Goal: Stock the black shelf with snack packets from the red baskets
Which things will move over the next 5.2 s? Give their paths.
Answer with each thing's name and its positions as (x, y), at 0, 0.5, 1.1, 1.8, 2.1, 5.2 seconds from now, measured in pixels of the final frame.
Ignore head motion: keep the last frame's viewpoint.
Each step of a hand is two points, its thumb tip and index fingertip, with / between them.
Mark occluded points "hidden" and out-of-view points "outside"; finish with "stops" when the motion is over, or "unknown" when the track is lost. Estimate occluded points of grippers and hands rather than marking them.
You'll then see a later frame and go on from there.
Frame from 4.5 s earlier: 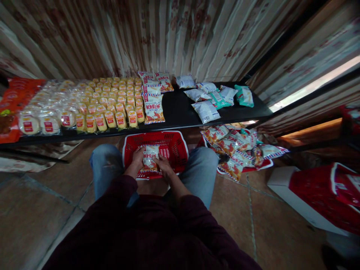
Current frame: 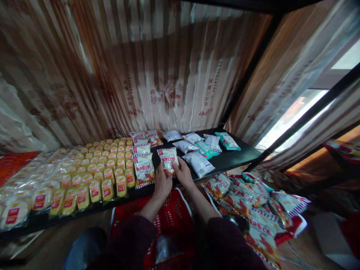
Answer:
white and orange snack packet with striped edges: (169, 160) (165, 152) (160, 144) (157, 144) (157, 143) (156, 146)
white and orange snack packet with striped edges: (164, 248) (164, 248) (164, 248) (164, 248) hidden (154, 242)
left hand: (167, 174)/(163, 162) (165, 164)/(161, 156) (162, 152)/(160, 149) (163, 149)/(161, 148) (162, 150)/(161, 148) (154, 251)/(155, 233)
right hand: (174, 162)/(174, 158) (171, 157)/(173, 151) (166, 149)/(166, 145) (164, 151)/(162, 144) (163, 151)/(162, 144) (153, 236)/(155, 236)

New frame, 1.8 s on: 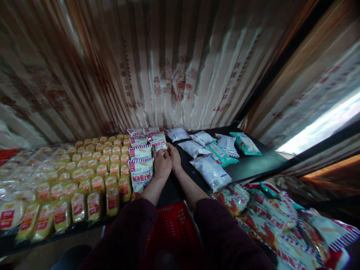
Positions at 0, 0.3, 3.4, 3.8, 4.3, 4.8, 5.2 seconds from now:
white and orange snack packet with striped edges: (167, 260) hidden (152, 253) (147, 235) (150, 235) (147, 237) (152, 245)
left hand: (166, 153)/(163, 151) (165, 153)/(164, 151) outside/(153, 250) (137, 256)/(140, 240) outside/(138, 247) outside/(143, 258) outside/(148, 268)
right hand: (167, 154)/(165, 145) (166, 154)/(164, 145) (150, 255)/(153, 254) unknown

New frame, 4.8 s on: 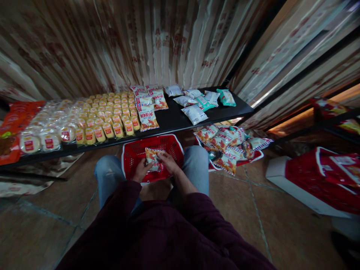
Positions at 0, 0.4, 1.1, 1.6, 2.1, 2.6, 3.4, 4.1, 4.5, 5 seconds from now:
white and orange snack packet with striped edges: (153, 157) (156, 160) (155, 158) (156, 154) (156, 157) (154, 162) (157, 160) (161, 152) (164, 146) (167, 134)
left hand: (155, 162)/(152, 159) (155, 161)/(155, 161) (152, 160)/(151, 159) (151, 159)/(150, 160) (149, 159)/(146, 157) (149, 156)/(149, 157) (155, 152)/(154, 154) (161, 147)/(159, 149) (164, 140)/(161, 139) (166, 132)/(164, 134)
right hand: (159, 153)/(158, 154) (164, 149)/(163, 154) (164, 149)/(163, 153) (168, 156)/(170, 156) unknown

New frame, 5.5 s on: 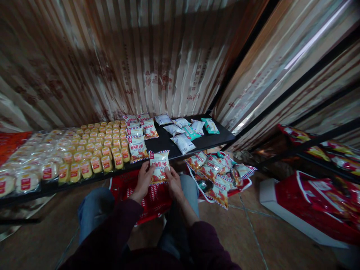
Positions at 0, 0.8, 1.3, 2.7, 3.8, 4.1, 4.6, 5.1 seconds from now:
white and orange snack packet with striped edges: (159, 167) (157, 169) (157, 167) (153, 156) (162, 146) (161, 146) (159, 138) (154, 133)
left hand: (155, 164)/(153, 162) (152, 155)/(150, 156) (153, 150)/(149, 154) (150, 157)/(152, 156) (157, 156)/(158, 149) (158, 157)/(158, 149) (159, 149)/(157, 140) (158, 141)/(153, 136)
right hand: (166, 168)/(163, 166) (163, 169)/(161, 166) (163, 166)/(160, 165) (164, 165)/(161, 160) (168, 156)/(166, 153) (166, 153)/(166, 151) (163, 145)/(163, 143) (159, 140)/(160, 137)

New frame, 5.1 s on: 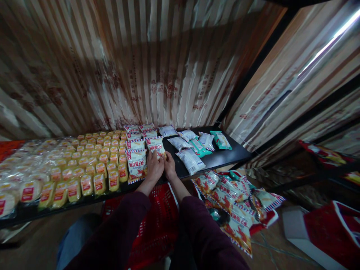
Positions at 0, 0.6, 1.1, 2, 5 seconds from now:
left hand: (161, 158)/(156, 150) (162, 156)/(157, 152) (162, 157)/(159, 151) (149, 235)/(154, 227) (190, 233)/(188, 234)
right hand: (163, 155)/(163, 152) (162, 154)/(162, 149) (162, 153)/(163, 147) (152, 228)/(149, 227) (171, 227)/(171, 225)

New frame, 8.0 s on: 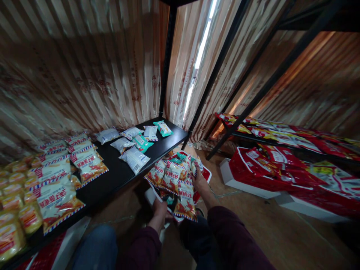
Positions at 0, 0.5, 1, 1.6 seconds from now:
red basket heaped with snack packets: (178, 184) (178, 185) (169, 192) (142, 220)
left hand: (166, 203)/(166, 199) (167, 204)/(166, 200) (156, 215)/(156, 210) (123, 246)/(124, 243)
right hand: (193, 175)/(197, 166) (193, 175)/(197, 167) (185, 180)/(188, 171) (163, 201)/(164, 187)

